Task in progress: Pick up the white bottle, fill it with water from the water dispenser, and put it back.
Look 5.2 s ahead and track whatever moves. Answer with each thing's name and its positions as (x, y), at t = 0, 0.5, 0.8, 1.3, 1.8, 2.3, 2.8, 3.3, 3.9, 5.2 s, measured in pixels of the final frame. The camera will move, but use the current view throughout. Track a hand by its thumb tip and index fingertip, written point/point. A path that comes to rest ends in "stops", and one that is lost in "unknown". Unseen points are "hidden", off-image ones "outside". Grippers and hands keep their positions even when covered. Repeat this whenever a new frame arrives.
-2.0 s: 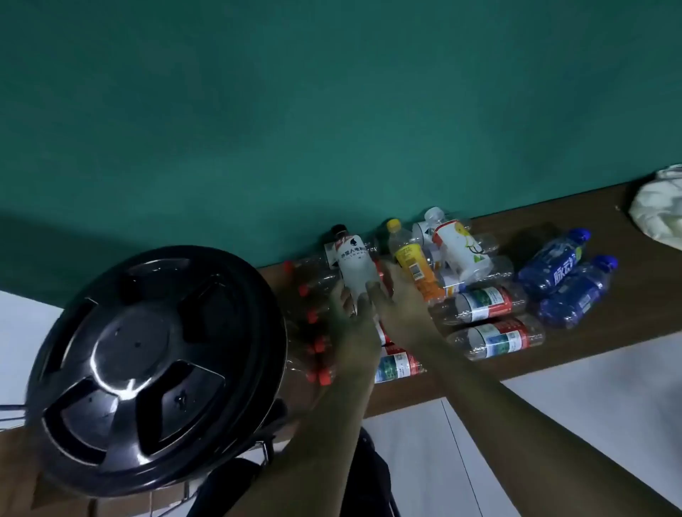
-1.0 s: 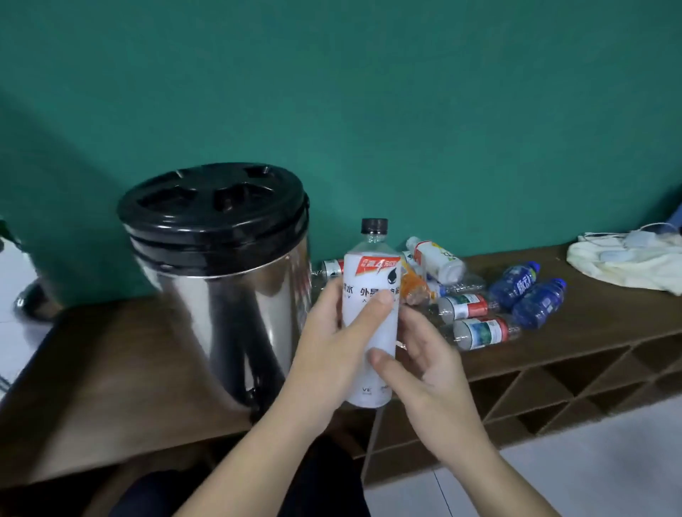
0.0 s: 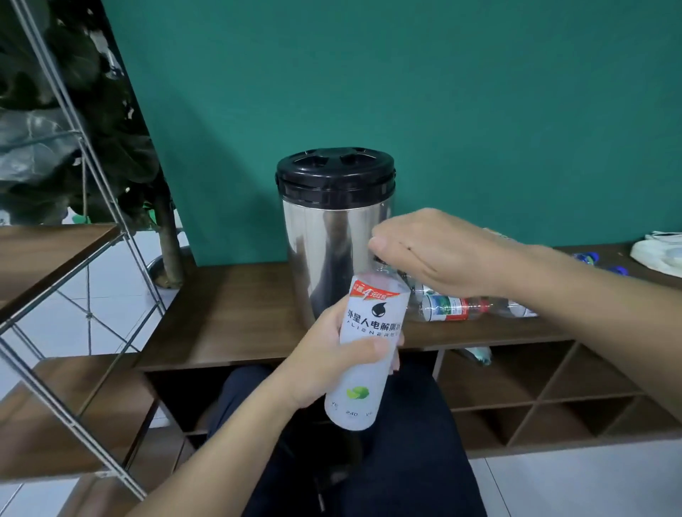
white-labelled plastic bottle: (368, 346) (377, 361) (374, 375) (365, 392) (345, 399) (344, 392) (347, 392) (346, 392) (346, 393) (347, 386)
black bottle cap: (386, 257) (398, 279) (399, 299) (393, 320) (381, 334) stops
black dispenser tap lever: (349, 315) (349, 315) (349, 315) (349, 315) (349, 315) (349, 315) (350, 312) (350, 315) (349, 313) (365, 322)
left hand: (395, 344)/(391, 323) (399, 357)/(402, 333) (398, 375)/(398, 351) (387, 401)/(383, 355) (355, 420)/(347, 387) (358, 411)/(346, 378) (356, 416)/(342, 380) (357, 416)/(343, 382) (355, 418)/(342, 383) (354, 405)/(346, 374)
right hand: (371, 237)/(409, 258) (381, 258)/(442, 279) (396, 294)/(403, 310) (389, 328)/(386, 325) (376, 343)/(377, 330) (377, 316)/(381, 323) (359, 303)/(351, 316) (352, 303)/(351, 318) (348, 307)/(351, 328) (341, 397)/(348, 372)

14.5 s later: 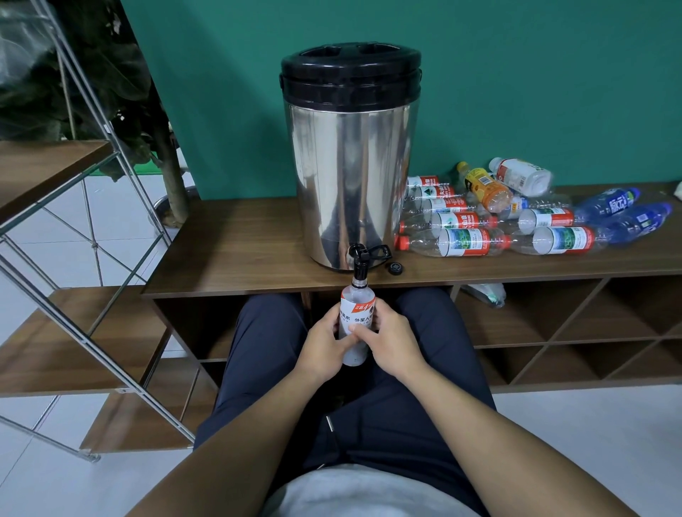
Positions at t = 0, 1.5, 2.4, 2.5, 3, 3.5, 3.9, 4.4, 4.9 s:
right hand: (353, 328)/(359, 306) (353, 329)/(358, 306) (354, 328)/(360, 305) (354, 328)/(360, 305) (355, 327)/(360, 303) (353, 327)/(361, 309) (362, 307)/(362, 300) (386, 244)/(378, 258) (369, 246)/(372, 257)

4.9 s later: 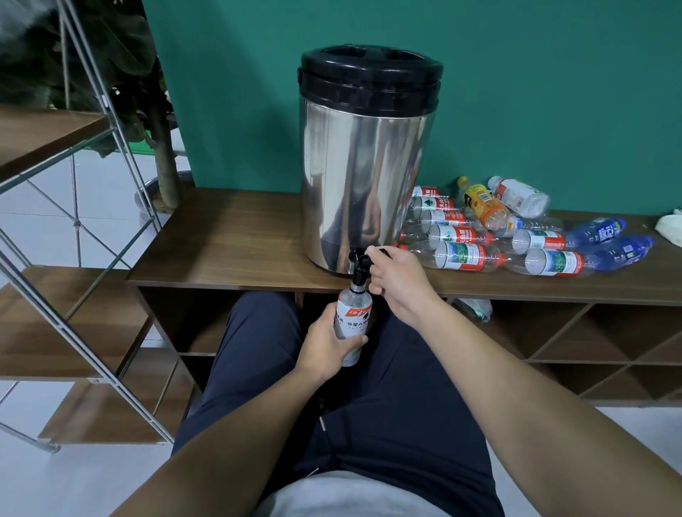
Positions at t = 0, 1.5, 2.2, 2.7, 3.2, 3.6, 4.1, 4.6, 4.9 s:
white-labelled plastic bottle: (353, 322) (351, 324) (351, 328) (355, 334) (356, 335) (336, 323) (297, 293) (256, 262) (232, 242)
black bottle cap: hidden hidden (392, 276) (372, 292) (367, 292) (347, 271) (299, 237) (245, 203) (215, 183)
left hand: (366, 339)/(352, 310) (364, 342)/(351, 314) (365, 346)/(351, 319) (369, 355)/(357, 326) (368, 358)/(359, 322) (348, 347)/(338, 305) (310, 315)/(294, 277) (268, 281)/(248, 244) (244, 250)/(223, 219)
right hand: (371, 252)/(373, 264) (392, 262)/(388, 272) (390, 277)/(400, 277) (372, 298)/(372, 298) (375, 298)/(362, 287) (344, 282)/(338, 263) (274, 248)/(290, 227) (223, 212)/(274, 208) (221, 194)/(195, 177)

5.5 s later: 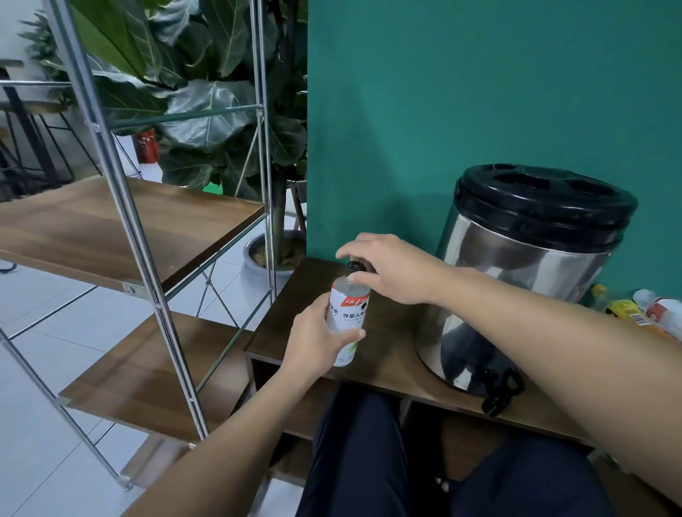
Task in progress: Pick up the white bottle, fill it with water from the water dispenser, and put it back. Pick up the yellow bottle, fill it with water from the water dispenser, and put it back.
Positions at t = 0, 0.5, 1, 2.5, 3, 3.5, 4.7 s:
white-labelled plastic bottle: (347, 316) (333, 305) (332, 303) (335, 311) stops
black bottle cap: (358, 267) (335, 260) (331, 258) hidden hidden hidden (367, 278)
yellow-labelled plastic bottle: (627, 313) (627, 313) (627, 313) (627, 313) (626, 321) (620, 309) (561, 416)
yellow bottle cap: (599, 291) (599, 291) (599, 291) (599, 291) (602, 289) (606, 254) (618, 342)
left hand: (365, 332)/(346, 302) (349, 320)/(334, 294) (350, 316)/(330, 293) (649, 341)/(644, 330) (633, 330)/(637, 315) outside/(667, 311) (624, 487)/(614, 462)
right hand: (350, 275)/(342, 262) (338, 261)/(336, 263) (320, 249)/(341, 250) outside (660, 331)/(673, 322) (677, 346)/outside outside

